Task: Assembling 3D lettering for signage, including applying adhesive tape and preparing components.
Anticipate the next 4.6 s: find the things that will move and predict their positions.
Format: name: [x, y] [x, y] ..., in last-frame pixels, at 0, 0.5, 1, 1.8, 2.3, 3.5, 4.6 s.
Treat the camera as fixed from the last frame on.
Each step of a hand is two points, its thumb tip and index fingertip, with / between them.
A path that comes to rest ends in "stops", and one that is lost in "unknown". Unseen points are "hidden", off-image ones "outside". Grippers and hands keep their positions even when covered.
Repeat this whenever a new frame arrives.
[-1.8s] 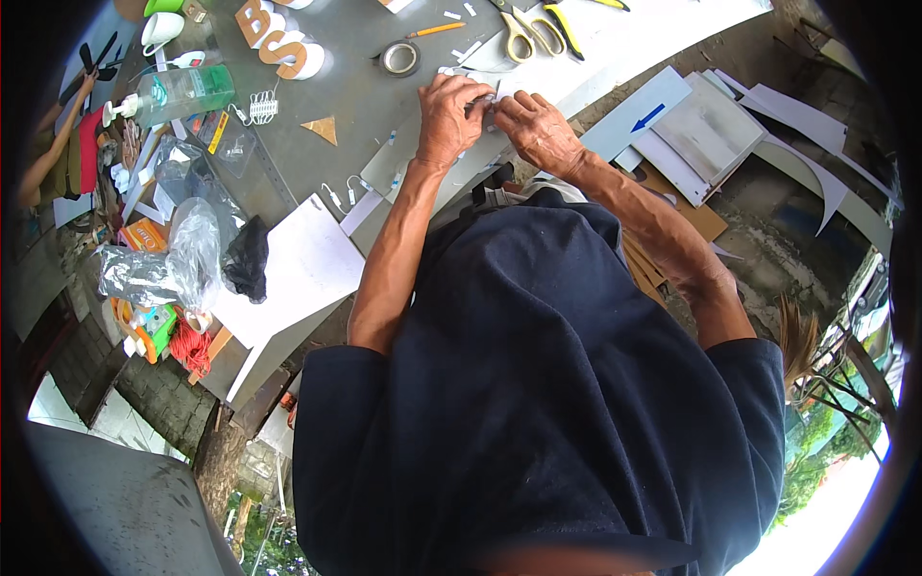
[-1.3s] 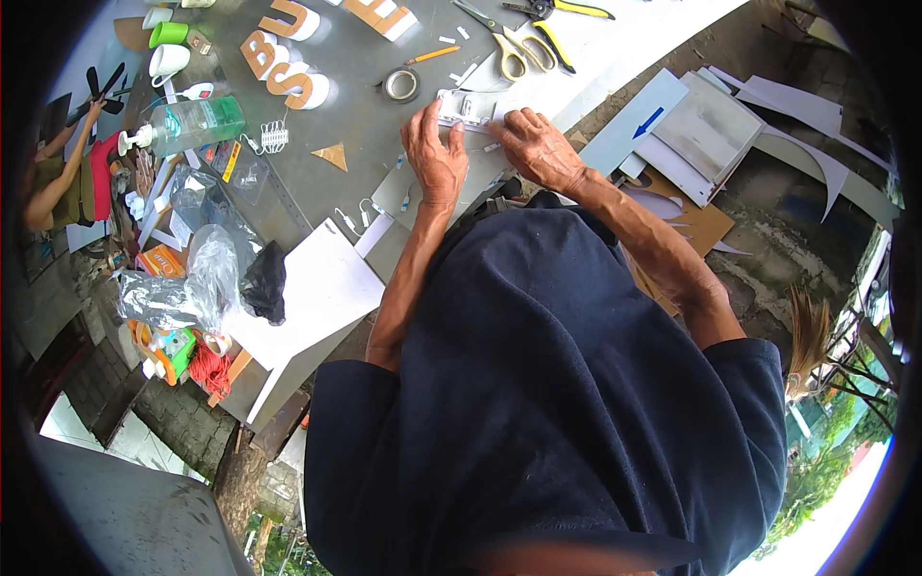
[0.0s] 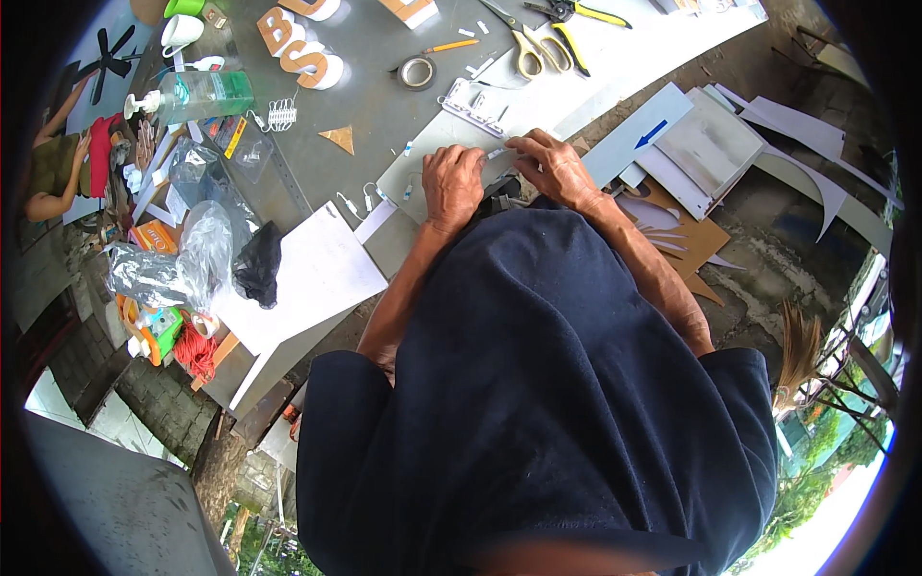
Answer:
short wired LED module strip: [497, 153] [507, 161] [503, 168] [520, 155] [523, 155] [524, 156] [526, 149]
left hand: [481, 164]/[479, 151] [510, 169]/[501, 164] [481, 159]/[475, 149] [471, 127]/[451, 99] stops
right hand: [521, 163]/[512, 146] [514, 177]/[509, 164] [527, 160]/[526, 149] [534, 152]/[528, 144] [535, 152]/[528, 145] [536, 152]/[528, 146] [536, 140]/[530, 129]

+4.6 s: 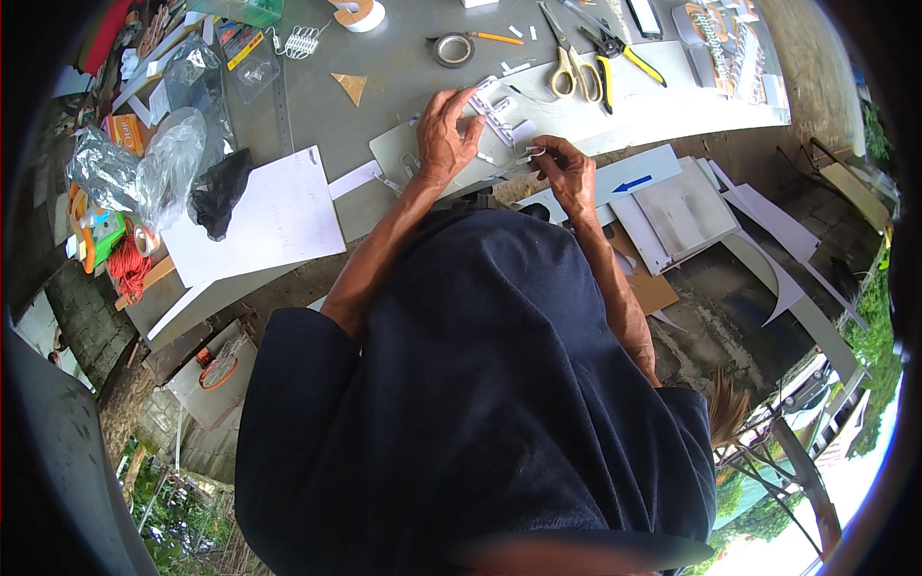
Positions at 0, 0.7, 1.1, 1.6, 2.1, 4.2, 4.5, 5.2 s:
white letter E panel with LED modules: [496, 112] [497, 111] [495, 102] [494, 98] [477, 81] stops
cream-handled scissors: [568, 60] [568, 60] [568, 60] [568, 60] [567, 55] [531, 149] stops
short wired LED module strip: [524, 158] [522, 147] [515, 139] [516, 135] [508, 133] stops
left hand: [482, 121]/[475, 90] [485, 126]/[479, 95] [499, 134]/[502, 114] [510, 137]/[511, 117] [504, 122]/[498, 118] [509, 116]/[505, 114] stops
right hand: [537, 154]/[535, 142] [534, 142]/[533, 132] [524, 135]/[525, 127] [522, 134]/[523, 126] [571, 84]/[581, 75] [542, 175]/[533, 169] stops

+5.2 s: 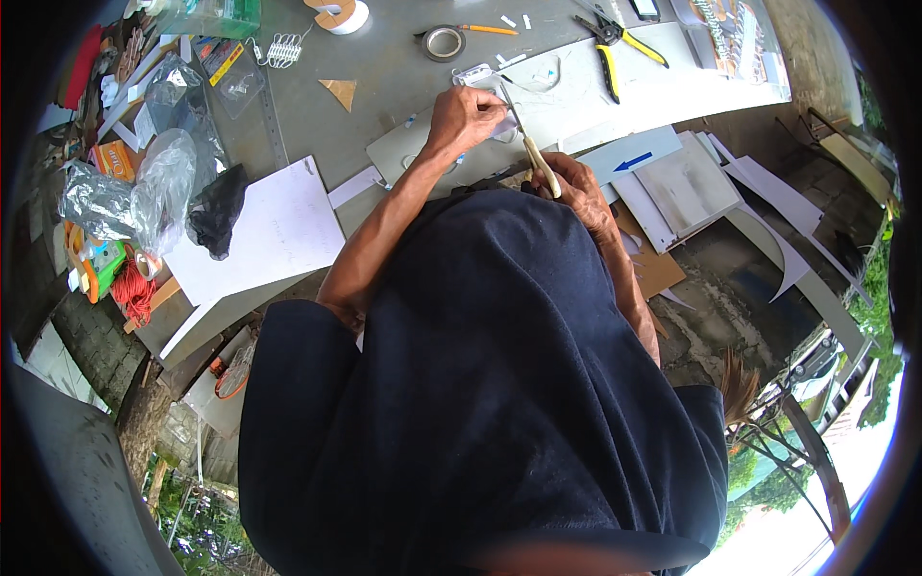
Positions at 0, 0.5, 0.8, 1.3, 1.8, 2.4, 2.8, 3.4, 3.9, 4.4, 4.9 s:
cream-handled scissors: [530, 144] [550, 122] [579, 72] stops
short wired LED module strip: [507, 124] [507, 129] [505, 133] [494, 132] [496, 130] [499, 136] [505, 133] [486, 134] [487, 131] [480, 130] [479, 128]
left hand: [504, 111]/[503, 109] [492, 105]/[491, 100] [482, 106]/[489, 94] [486, 118]/[491, 109] [488, 130]/[488, 121] [490, 135]/[487, 128] [486, 127]/[479, 127] [477, 134]/[470, 129] [464, 131]/[467, 101] [471, 133]/[477, 110] [470, 135]/[477, 111]
right hand: [539, 172]/[532, 164] [556, 151]/[555, 133] [583, 97]/[590, 93] [498, 120]/[500, 112] [500, 135]/[503, 127] [510, 129]/[511, 126] [579, 128]/[568, 111] [504, 142]/[494, 126] [497, 132]/[495, 119] stops

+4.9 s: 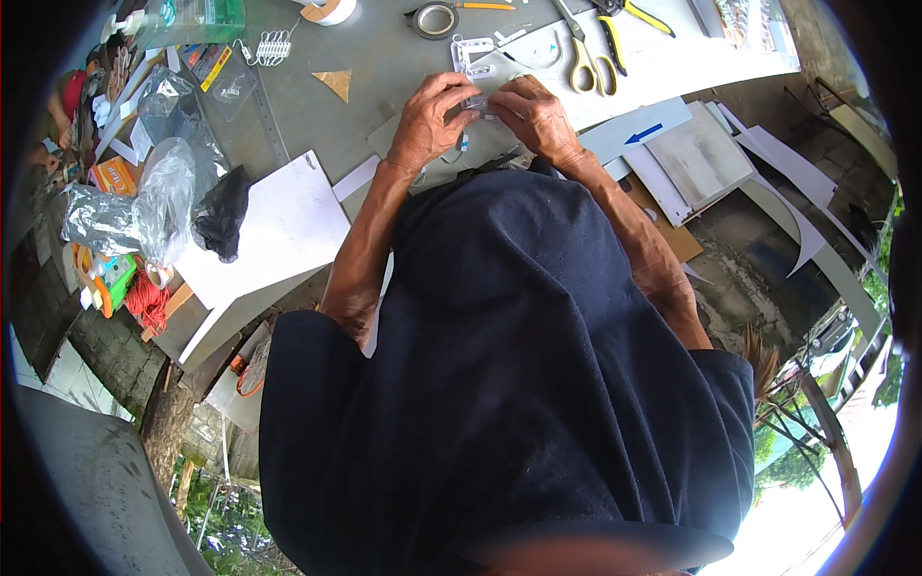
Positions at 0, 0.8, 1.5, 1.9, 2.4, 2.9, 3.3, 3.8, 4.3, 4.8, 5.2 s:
right hand: [497, 111]/[494, 100] [495, 110]/[492, 100] [507, 107]/[499, 86] [503, 110]/[496, 95] [498, 109]/[495, 97] [498, 108]/[496, 98] [498, 108]/[494, 98] [499, 108]/[494, 100] [500, 110]/[493, 100] [509, 109]/[495, 92] [506, 129]/[491, 105]

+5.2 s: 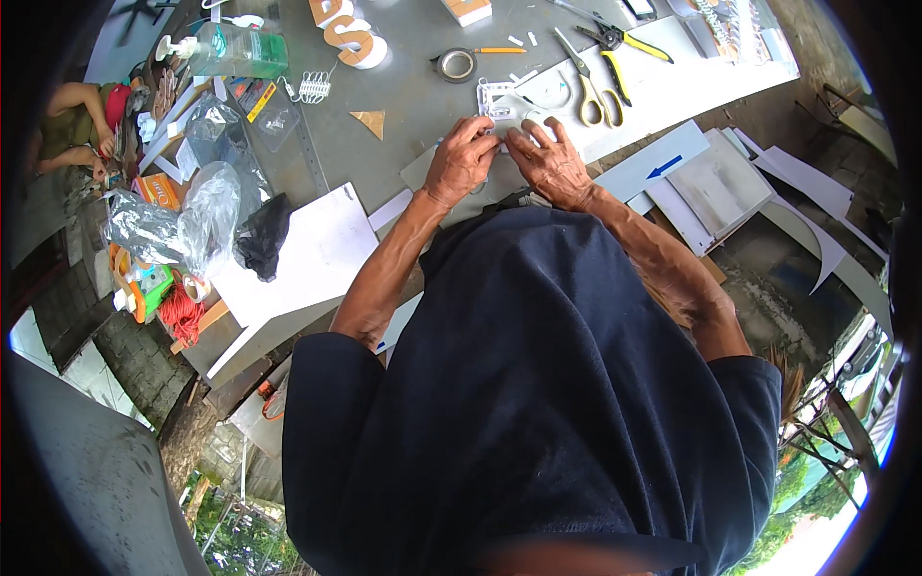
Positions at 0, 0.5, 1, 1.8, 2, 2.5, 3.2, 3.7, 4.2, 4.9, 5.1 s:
white letter E panel with LED modules: [497, 109] [499, 117] [504, 117] [504, 134] [506, 136] [502, 68] [522, 53] [520, 57] [531, 53] [531, 65] [538, 66]
left hand: [495, 150]/[498, 141] [469, 147]/[465, 123] [478, 118]/[477, 104] [490, 118]/[471, 100] [494, 118]/[477, 108] [503, 71]/[499, 68] [522, 59]/[509, 35] [523, 67]/[513, 52] [532, 62]/[523, 38] [532, 72]/[523, 60] [541, 68]/[531, 47]
right hand: [525, 165]/[511, 143] [554, 117]/[549, 105] [530, 126]/[523, 117] [492, 104]/[479, 92] [495, 102]/[485, 92] [512, 57]/[505, 48] [529, 41]/[529, 58] [545, 58]/[527, 37] [543, 41]/[543, 61] [546, 63]/[542, 51] [545, 60]/[548, 62]

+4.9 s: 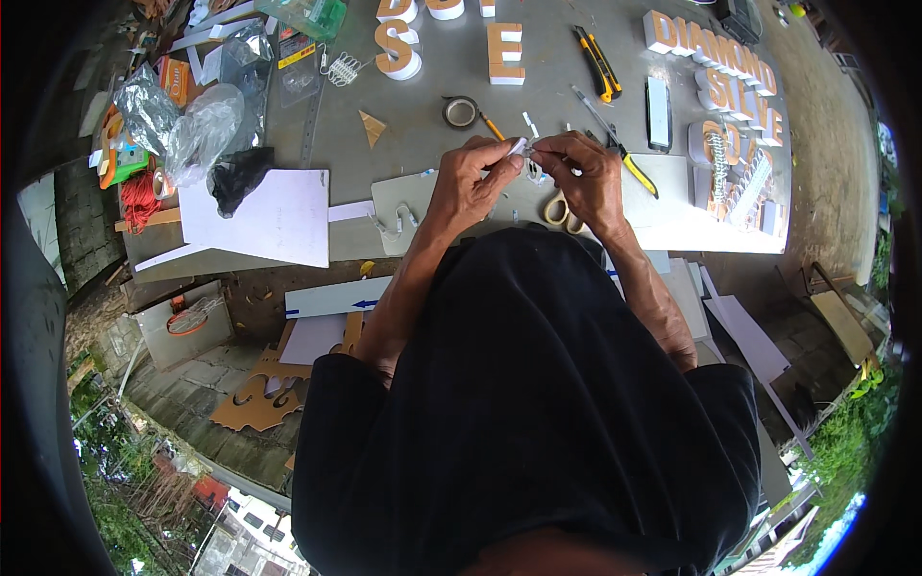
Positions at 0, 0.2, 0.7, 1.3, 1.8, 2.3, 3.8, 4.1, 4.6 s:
white letter E panel with LED modules: [523, 154] [527, 158] [513, 174] [510, 179] [513, 179] [516, 180] [506, 148] stops
left hand: [520, 161]/[520, 145] [528, 162]/[531, 139] [520, 156]/[528, 158] [516, 160]/[526, 167] [521, 161]/[530, 159] [518, 153]/[531, 158] [506, 161]/[504, 131] stops
right hand: [536, 158]/[539, 146] [537, 155]/[540, 156] [548, 152]/[548, 140] [537, 160]/[539, 147] [537, 163]/[539, 150] [538, 156]/[544, 134] [534, 172]/[527, 150] [525, 179]/[519, 153] [532, 180]/[519, 153]

